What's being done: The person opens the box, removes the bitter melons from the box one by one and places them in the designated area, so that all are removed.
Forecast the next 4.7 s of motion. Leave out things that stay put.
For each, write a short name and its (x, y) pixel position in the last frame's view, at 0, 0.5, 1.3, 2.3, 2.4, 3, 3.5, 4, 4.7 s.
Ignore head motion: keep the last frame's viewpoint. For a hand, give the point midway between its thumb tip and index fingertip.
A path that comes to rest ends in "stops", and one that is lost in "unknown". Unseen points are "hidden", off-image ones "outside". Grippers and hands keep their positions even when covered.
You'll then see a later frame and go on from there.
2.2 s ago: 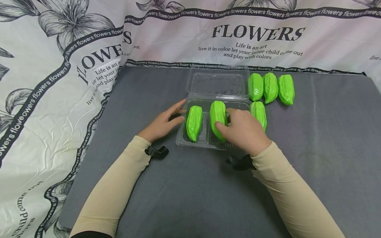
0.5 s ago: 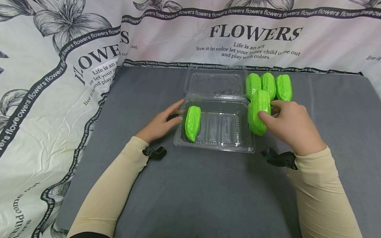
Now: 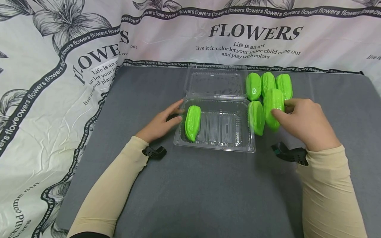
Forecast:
green bitter melon: (274, 108) (276, 112) (274, 117) stops
right hand: (282, 115) (285, 116) (281, 120) (279, 120) (279, 120) (279, 119) (278, 116) (275, 110) (267, 105)

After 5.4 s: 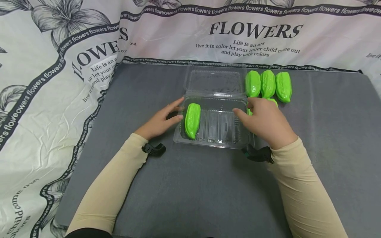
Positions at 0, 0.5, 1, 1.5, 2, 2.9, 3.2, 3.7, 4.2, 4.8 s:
green bitter melon: (192, 120) (192, 120) (192, 120) (192, 120) (191, 120) (198, 120) (200, 118) (210, 115) (219, 115) (232, 114)
right hand: (244, 113) (224, 114) (210, 108) (198, 122) (195, 123) (202, 122) (205, 121) (215, 118) (226, 117) (240, 117)

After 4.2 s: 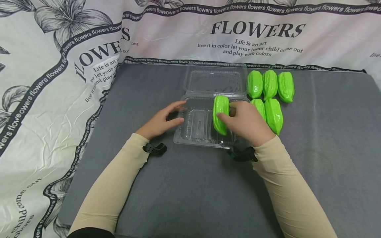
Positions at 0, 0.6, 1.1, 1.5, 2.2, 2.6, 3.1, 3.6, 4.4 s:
green bitter melon: (221, 114) (235, 114) (250, 114) (269, 109) (293, 108) (296, 111) (295, 115) (292, 118) (291, 118)
right hand: (228, 117) (242, 117) (255, 108) (272, 107) (298, 103) (304, 106) (302, 112) (298, 116) (296, 114)

